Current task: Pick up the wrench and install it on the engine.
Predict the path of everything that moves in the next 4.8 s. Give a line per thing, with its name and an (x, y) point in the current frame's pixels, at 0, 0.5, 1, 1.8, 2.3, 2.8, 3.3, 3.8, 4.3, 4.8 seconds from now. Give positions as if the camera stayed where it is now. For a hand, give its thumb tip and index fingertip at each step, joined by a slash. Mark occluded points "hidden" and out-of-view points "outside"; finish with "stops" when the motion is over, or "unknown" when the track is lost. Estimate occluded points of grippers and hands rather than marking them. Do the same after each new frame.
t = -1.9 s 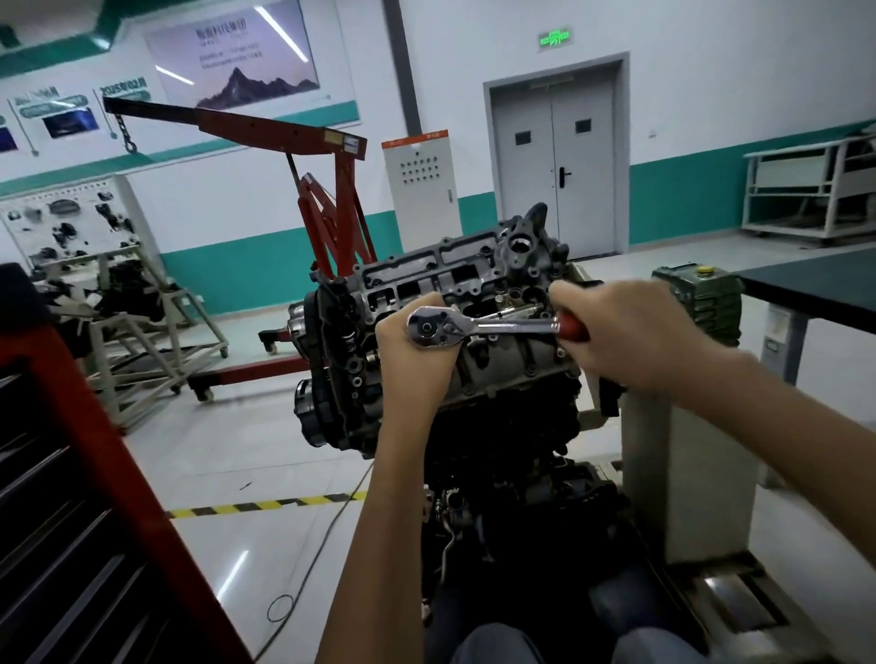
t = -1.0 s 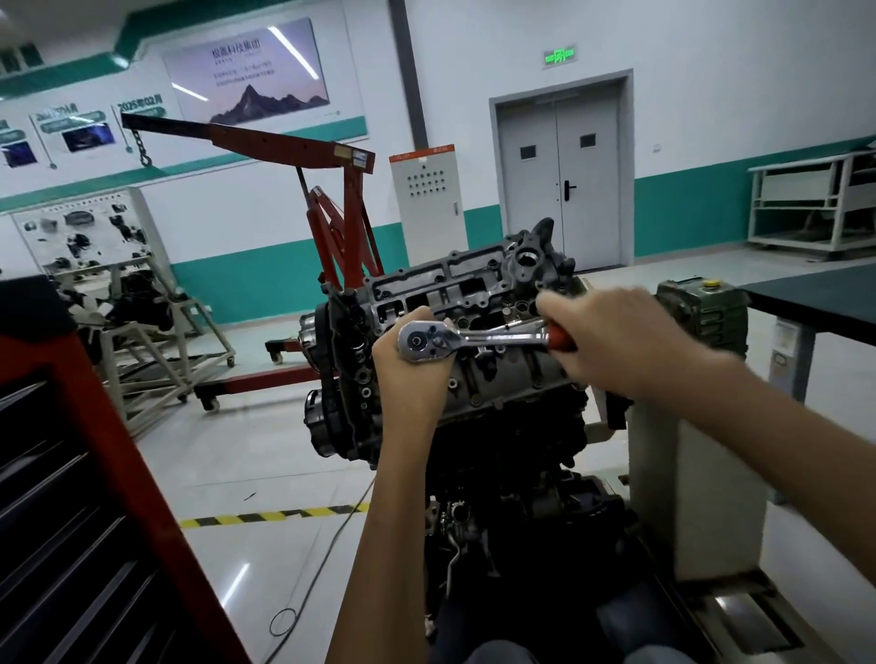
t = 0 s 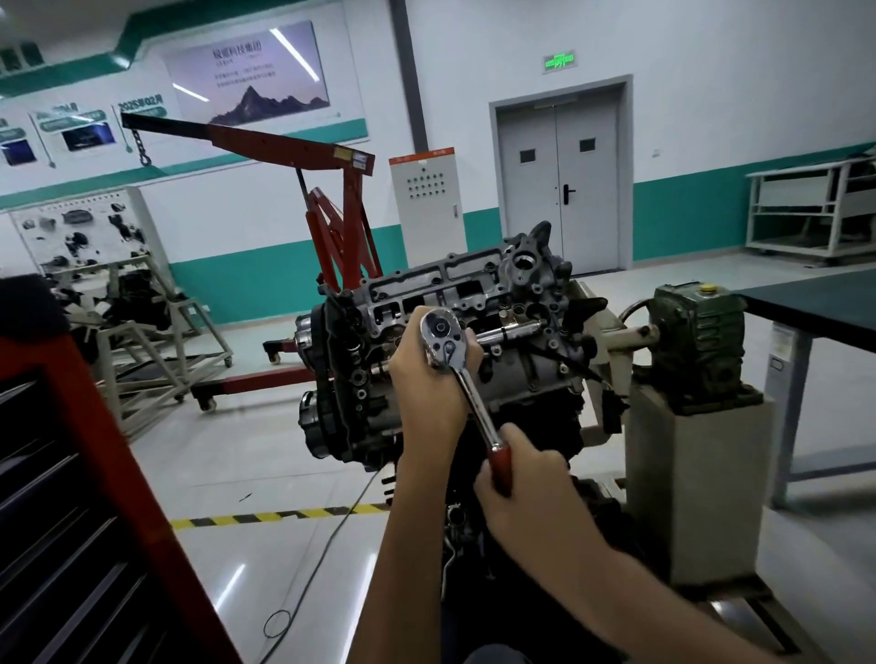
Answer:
chrome ratchet wrench with red handle: (475, 404) (473, 345) (468, 409) (470, 400) (487, 377) (506, 330) (472, 408) (496, 360) (510, 347) (468, 406)
left hand: (469, 330)/(461, 327) (422, 339)/(408, 360) (457, 314)/(459, 330) (456, 289)/(450, 328) (443, 311)/(436, 345) (459, 321)/(444, 354) (453, 302)/(451, 340) (453, 310)/(442, 345) (463, 324)/(457, 348) (458, 307)/(450, 336)
right hand: (473, 467)/(490, 467) (521, 345)/(529, 330) (475, 472)/(491, 478) (474, 459)/(490, 464) (524, 409)/(535, 403) (552, 335)/(554, 325) (481, 465)/(498, 468) (544, 380)/(549, 376) (553, 358)/(561, 351) (475, 471)/(485, 466)

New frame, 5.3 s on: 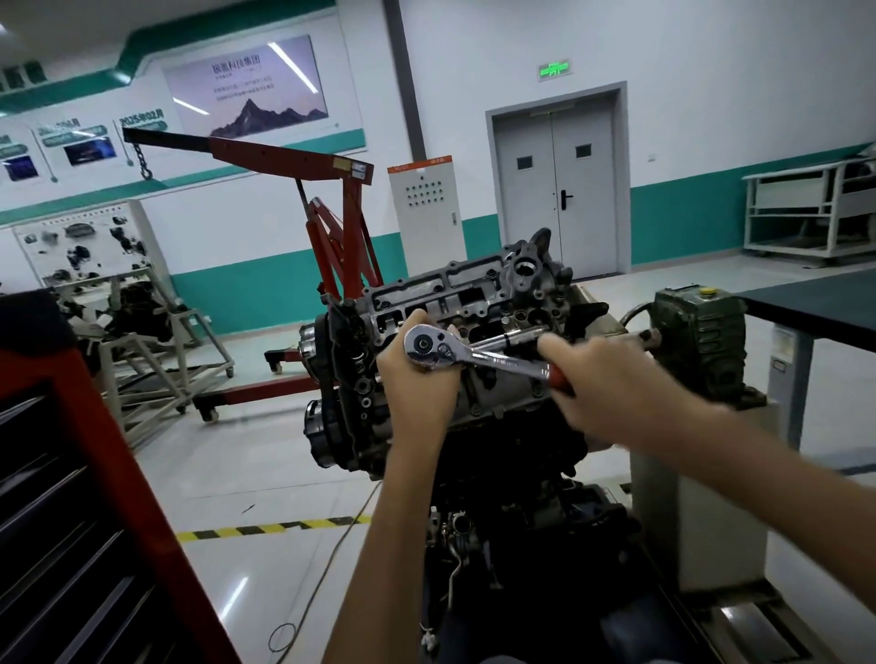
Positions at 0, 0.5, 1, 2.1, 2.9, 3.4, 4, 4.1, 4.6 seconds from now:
chrome ratchet wrench with red handle: (500, 363) (520, 359) (482, 409) (530, 338) (525, 343) (501, 398) (492, 404) (500, 401) (506, 365)
left hand: (452, 330)/(440, 353) (470, 336)/(466, 357) (462, 309)/(461, 333) (476, 329)/(462, 353) (480, 332)/(465, 357) (473, 313)/(462, 350) (479, 313)/(486, 321) (477, 311)/(480, 337) (466, 328)/(459, 341)
right hand: (548, 378)/(550, 373) (565, 374)/(566, 369) (487, 474)/(498, 478) (578, 344)/(578, 335) (571, 355)/(579, 343) (525, 449)/(531, 447) (483, 469)/(500, 477) (508, 457)/(526, 461) (547, 395)/(555, 386)

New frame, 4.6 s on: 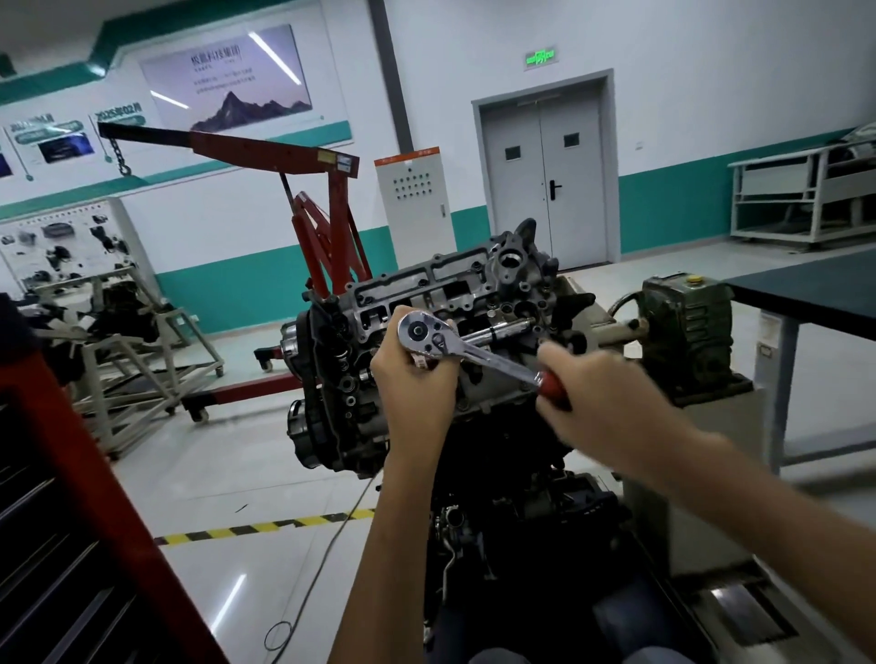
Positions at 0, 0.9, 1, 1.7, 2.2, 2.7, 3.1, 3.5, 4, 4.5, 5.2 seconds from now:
chrome ratchet wrench with red handle: (490, 361) (474, 398) (457, 420) (471, 402) (492, 315) (457, 407) (481, 348) (472, 402) (466, 393) (498, 324) (495, 361)
left hand: (448, 324)/(440, 338) (452, 322)/(443, 339) (455, 323)/(444, 348) (452, 317)/(438, 346) (446, 332)/(430, 356) (436, 316)/(433, 348) (434, 327)/(421, 355) (455, 314)/(449, 342) (441, 324)/(428, 339) (446, 332)/(442, 340) (453, 320)/(439, 353)
right hand: (532, 391)/(540, 382) (482, 457)/(495, 448) (443, 496)/(448, 477) (473, 466)/(491, 470) (538, 296)/(538, 278) (476, 457)/(489, 453) (524, 349)/(533, 339) (484, 461)/(500, 462) (490, 435)/(503, 433) (541, 321)/(551, 312) (536, 379)/(544, 375)

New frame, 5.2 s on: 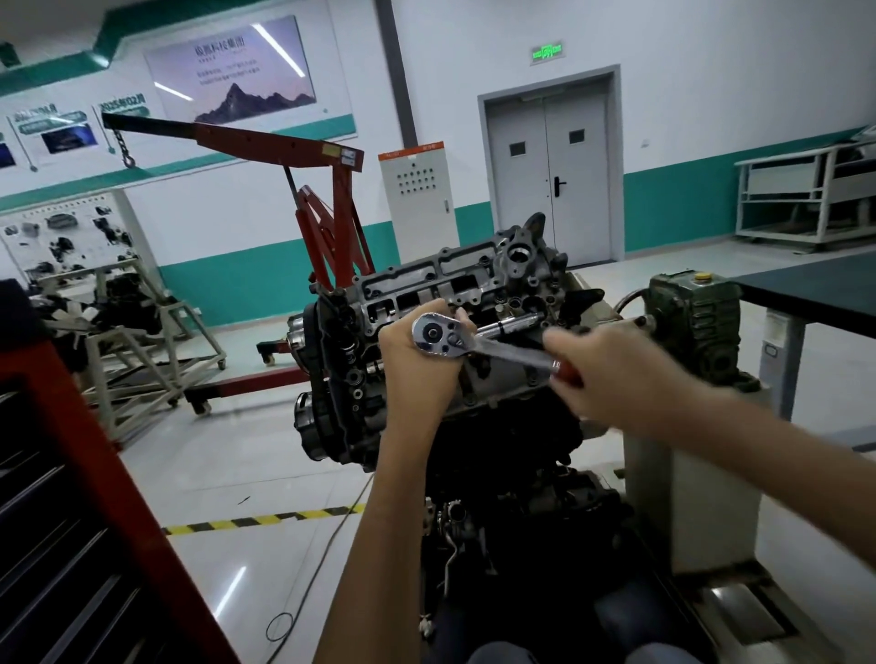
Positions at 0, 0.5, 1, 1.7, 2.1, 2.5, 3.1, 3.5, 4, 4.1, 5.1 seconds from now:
chrome ratchet wrench with red handle: (506, 353) (467, 409) (502, 341) (504, 318) (480, 406) (513, 316) (496, 373) (483, 364) (481, 344) (497, 317) (497, 365)
left hand: (464, 312)/(451, 344) (462, 312)/(458, 341) (461, 325)/(435, 354) (457, 319)/(441, 348) (479, 311)/(468, 328) (471, 324)/(450, 345) (457, 303)/(452, 340) (444, 313)/(433, 343) (441, 321)/(424, 354) (453, 324)/(432, 346) (460, 311)/(446, 340)
right hand: (547, 373)/(555, 369) (464, 474)/(479, 483) (545, 343)/(552, 334) (548, 307)/(550, 291) (476, 467)/(489, 474) (560, 301)/(560, 287) (529, 405)/(536, 400) (527, 384)/(541, 376) (528, 353)/(532, 346) (540, 309)/(550, 293) (534, 397)/(544, 392)

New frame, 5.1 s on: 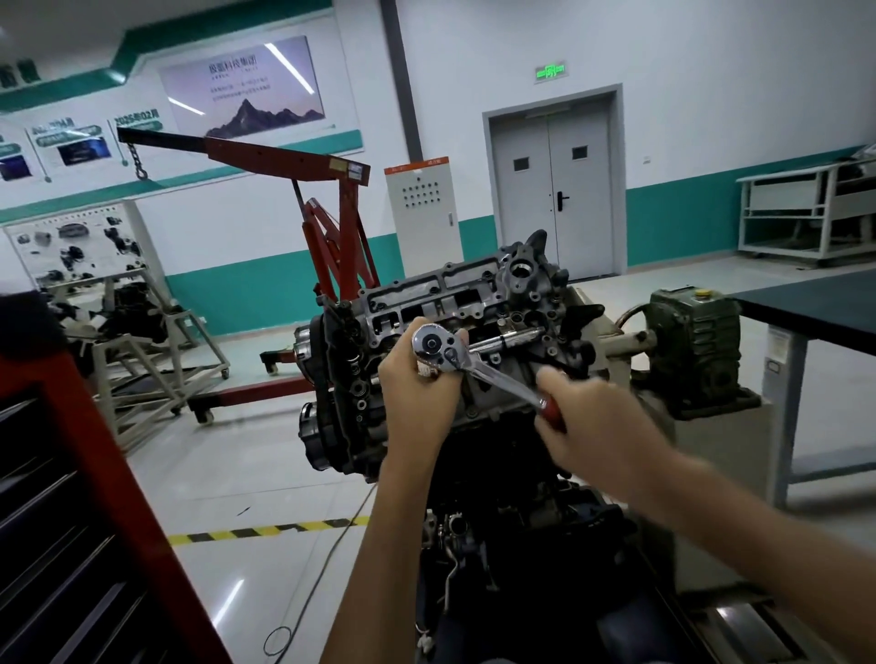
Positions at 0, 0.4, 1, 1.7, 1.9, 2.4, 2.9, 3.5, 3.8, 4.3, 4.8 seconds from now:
chrome ratchet wrench with red handle: (498, 379) (511, 393) (484, 413) (489, 415) (489, 408) (500, 391) (532, 336) (501, 396) (516, 333) (499, 393) (486, 406)
left hand: (463, 327)/(449, 354) (480, 313)/(462, 364) (484, 310)/(479, 340) (471, 315)/(469, 344) (463, 312)/(453, 357) (471, 318)/(463, 349) (476, 331)/(472, 357) (469, 323)/(462, 344) (466, 341)/(452, 356) (463, 345)/(460, 353) (470, 332)/(462, 343)
right hand: (534, 411)/(544, 406) (538, 431)/(549, 428) (479, 479)/(495, 484) (485, 481)/(496, 479) (507, 457)/(521, 455) (518, 439)/(532, 441) (574, 342)/(579, 327) (518, 448)/(531, 445) (567, 326)/(571, 312) (530, 434)/(537, 427) (492, 466)/(509, 469)

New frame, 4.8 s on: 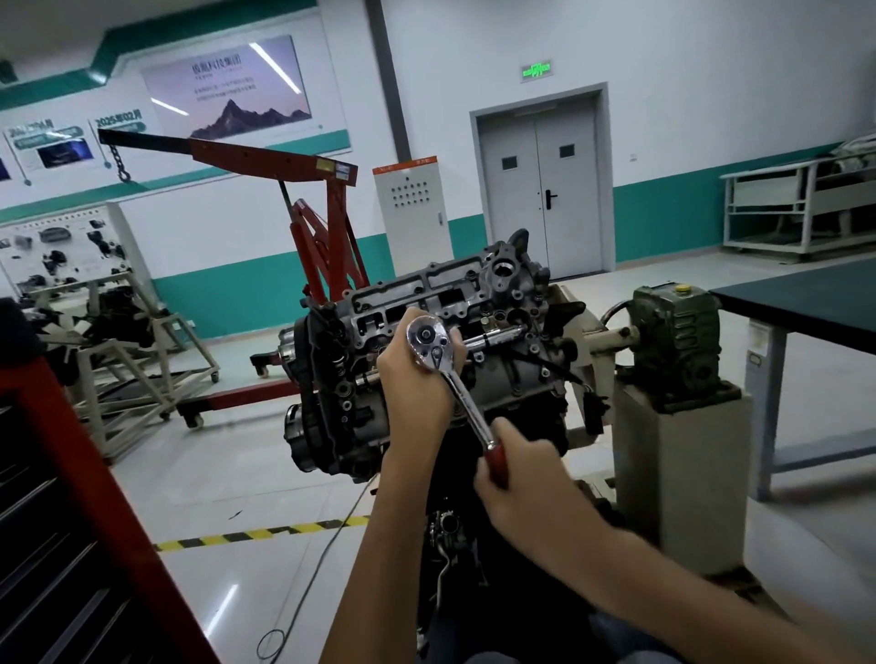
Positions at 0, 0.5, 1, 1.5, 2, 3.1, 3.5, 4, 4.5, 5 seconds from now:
chrome ratchet wrench with red handle: (465, 404) (477, 352) (456, 397) (470, 407) (503, 338) (459, 410) (473, 367) (456, 417) (493, 341) (461, 391)
left hand: (450, 331)/(440, 342) (431, 350)/(413, 366) (419, 351)/(420, 361) (450, 340)/(436, 354) (455, 342)/(443, 363) (440, 328)/(431, 348) (425, 352)/(419, 364) (457, 327)/(442, 348) (450, 342)/(426, 359) (430, 342)/(419, 357)
right hand: (472, 462)/(488, 465) (526, 353)/(529, 339) (491, 433)/(495, 423) (482, 462)/(497, 464) (555, 341)/(561, 322) (468, 468)/(481, 463) (526, 387)/(525, 380) (441, 488)/(452, 484) (544, 342)/(545, 326) (498, 431)/(502, 414)

